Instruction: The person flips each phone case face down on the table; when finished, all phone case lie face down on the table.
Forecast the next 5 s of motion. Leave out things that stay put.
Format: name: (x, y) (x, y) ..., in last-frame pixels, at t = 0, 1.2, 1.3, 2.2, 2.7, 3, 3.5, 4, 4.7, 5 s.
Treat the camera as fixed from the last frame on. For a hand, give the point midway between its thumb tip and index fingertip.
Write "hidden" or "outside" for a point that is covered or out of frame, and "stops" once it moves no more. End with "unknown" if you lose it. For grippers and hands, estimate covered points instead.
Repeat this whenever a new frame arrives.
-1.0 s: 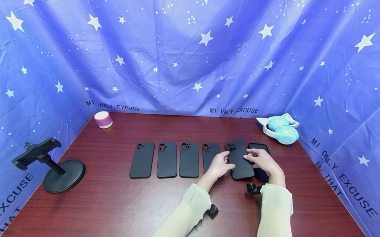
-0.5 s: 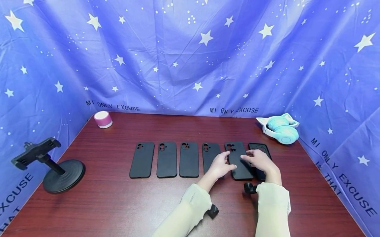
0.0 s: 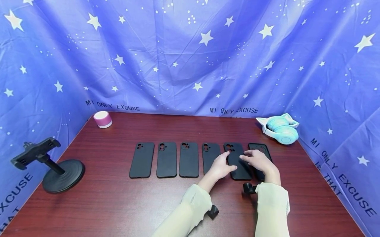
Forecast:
left hand: (236, 159) (252, 156) (254, 157) (261, 161) (259, 159) (258, 158) (261, 155) (264, 156) (268, 159) (264, 162)
right hand: (246, 156) (269, 149) (273, 151) (275, 158) (274, 159) (273, 159) (272, 157) (271, 156) (271, 156) (276, 156)

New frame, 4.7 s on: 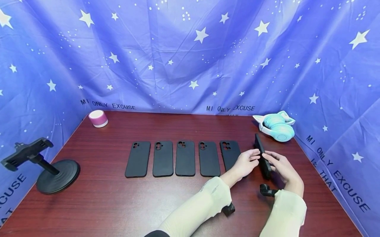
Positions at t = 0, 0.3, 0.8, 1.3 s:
left hand: (264, 156) (261, 159) (260, 161) (262, 164)
right hand: (267, 153) (272, 154) (275, 155) (273, 157)

